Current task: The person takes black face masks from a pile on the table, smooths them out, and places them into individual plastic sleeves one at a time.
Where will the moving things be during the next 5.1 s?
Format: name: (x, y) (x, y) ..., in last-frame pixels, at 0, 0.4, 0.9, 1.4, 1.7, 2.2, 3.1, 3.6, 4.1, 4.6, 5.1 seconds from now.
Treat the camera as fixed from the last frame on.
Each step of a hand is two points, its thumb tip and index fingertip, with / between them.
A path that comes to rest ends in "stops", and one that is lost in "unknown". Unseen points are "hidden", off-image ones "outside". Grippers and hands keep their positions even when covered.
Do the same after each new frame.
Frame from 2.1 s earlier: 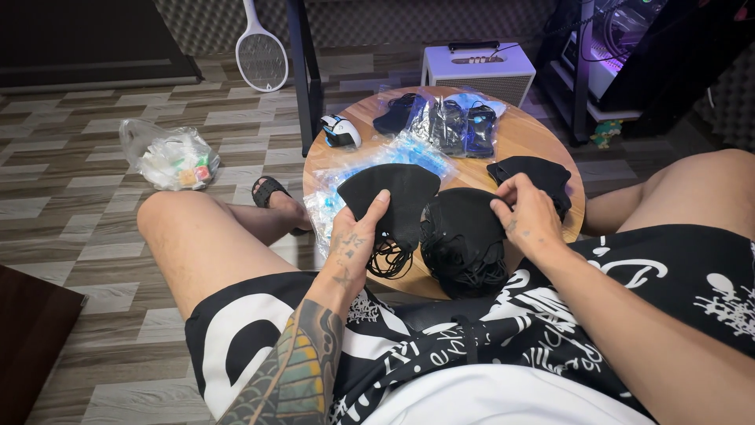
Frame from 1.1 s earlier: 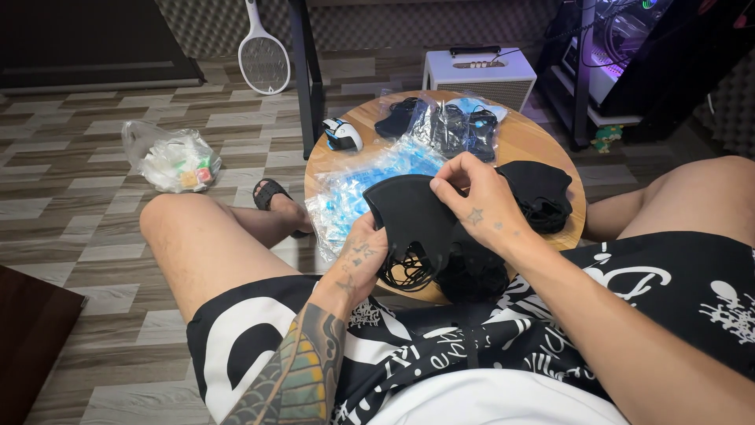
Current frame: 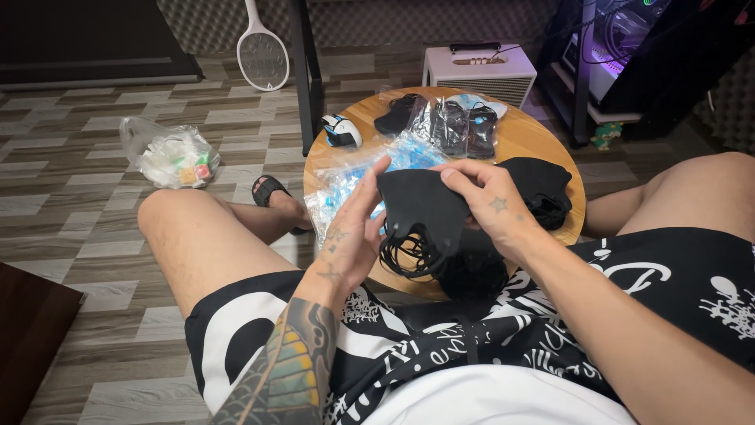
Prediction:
stack of black face masks: (421, 210) (414, 210) (414, 206) (410, 204) (395, 198) (398, 203) (412, 218) (425, 212) (445, 204) (454, 199) (390, 208)
black face mask: hidden hidden hidden hidden (467, 226) (467, 224) (424, 214) (427, 211) hidden hidden hidden
left hand: (373, 170)/(393, 160) (362, 170)/(381, 161) (349, 163)/(387, 163) (413, 193)/(414, 210) (396, 190)/(393, 210) (390, 193)/(384, 214) (424, 204)/(425, 221) (421, 189)/(432, 216) (392, 139)/(422, 129) (458, 175)/(450, 182) (377, 196)/(372, 198)
right hand: (444, 174)/(433, 169) (436, 178)/(421, 171) (436, 173)/(423, 165) (459, 158)/(443, 162) (487, 212)/(499, 193) (493, 217)/(500, 208) (440, 187)/(440, 179) (436, 177)/(433, 163) (459, 173)/(449, 164) (471, 152)/(461, 148) (484, 223)/(492, 204)

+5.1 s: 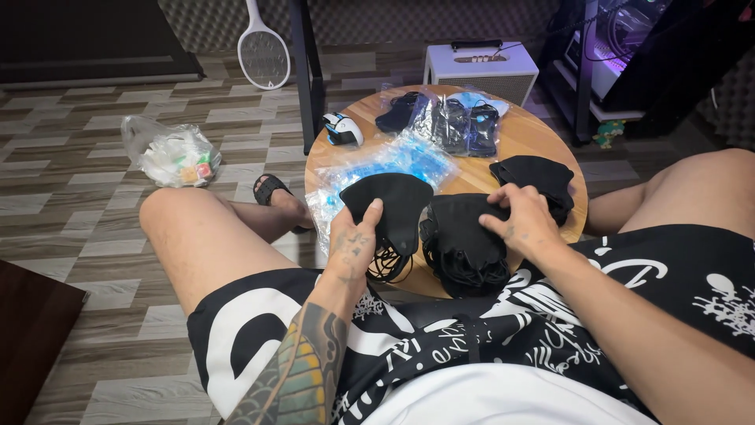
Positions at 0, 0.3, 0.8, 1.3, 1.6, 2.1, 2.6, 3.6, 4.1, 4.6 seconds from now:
stack of black face masks: (392, 207) (392, 207) (390, 206) (408, 213) (423, 216) (454, 188) (460, 189) (354, 118) (347, 146) (353, 166)
black face mask: (468, 226) (468, 226) (481, 212) (435, 210) (432, 206) hidden hidden hidden hidden hidden
white and black computer mouse: (342, 130) (342, 130) (342, 130) (342, 130) (342, 130) (342, 130) (342, 130) (342, 130) (342, 130) (309, 76)
left hand: (379, 195)/(374, 197) (379, 193)/(376, 197) (375, 196)/(373, 200) (420, 191)/(420, 192) (407, 158)/(418, 178) (448, 160)/(436, 163) (416, 132)/(431, 120) (346, 117)/(348, 121) (334, 140)/(339, 146) (341, 159)/(350, 170)
right hand: (486, 222)/(494, 203) (487, 224)/(497, 208) (507, 189)/(501, 182) (447, 178)/(450, 173) (448, 176)/(453, 171) (467, 163)/(466, 173) (463, 156)/(449, 181) (384, 66)/(363, 94) (366, 94)/(369, 66) (345, 122)/(342, 97)

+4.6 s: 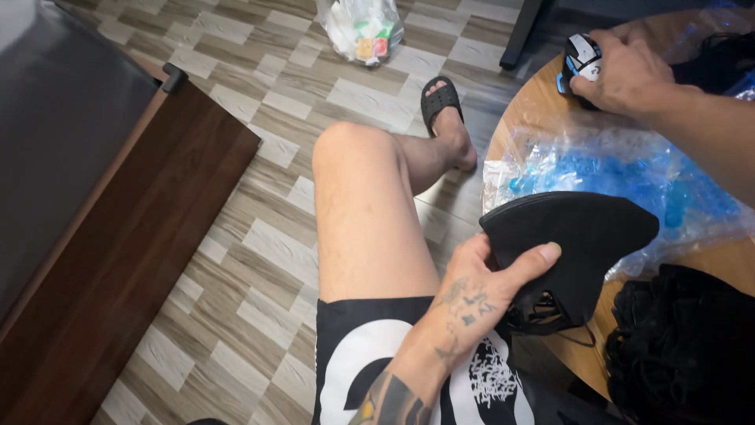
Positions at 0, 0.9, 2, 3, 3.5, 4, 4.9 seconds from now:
stack of black face masks: (566, 248) (559, 248) (561, 246) (548, 256) (560, 278) (589, 230) (648, 188)
clear plastic sleeve: hidden (616, 188) (616, 188) (616, 188) (667, 182) (676, 158) (705, 139)
white and black computer mouse: (584, 68) (576, 78) (577, 78) (594, 98) stops
left hand: (554, 244)/(553, 234) (546, 247)/(548, 239) (546, 247)/(546, 241) (541, 257)/(532, 229) (554, 288)/(541, 253) (581, 238)/(582, 212) (641, 197)/(619, 167)
right hand: (573, 80)/(591, 30) (567, 89)/(576, 47) (567, 89)/(575, 46) (664, 138)/(668, 136) (728, 121)/(728, 124) (695, 146)/(685, 153) outside

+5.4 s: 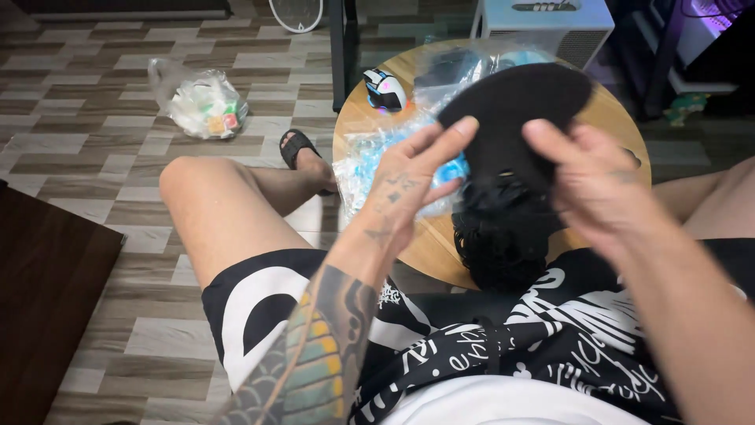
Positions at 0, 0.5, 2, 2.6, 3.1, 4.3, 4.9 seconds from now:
stack of black face masks: (513, 124) (540, 147) (566, 87) (552, 113) (523, 167) (509, 170) (474, 107)
clear plastic sleeve: (478, 83) (477, 107) (477, 178) (496, 189) (497, 193) (518, 165) (473, 86)
left hand: (468, 127)/(466, 123) (454, 136)/(463, 115) (460, 155)/(464, 139) (487, 160)/(500, 116) (493, 155)/(515, 107) (497, 139)/(489, 122) (438, 106)/(421, 91)
right hand: (532, 131)/(515, 123) (563, 145)/(556, 149) (584, 83)/(570, 61) (552, 117)/(544, 114) (510, 136)/(498, 157) (522, 130)/(496, 141) (571, 225)/(531, 203)

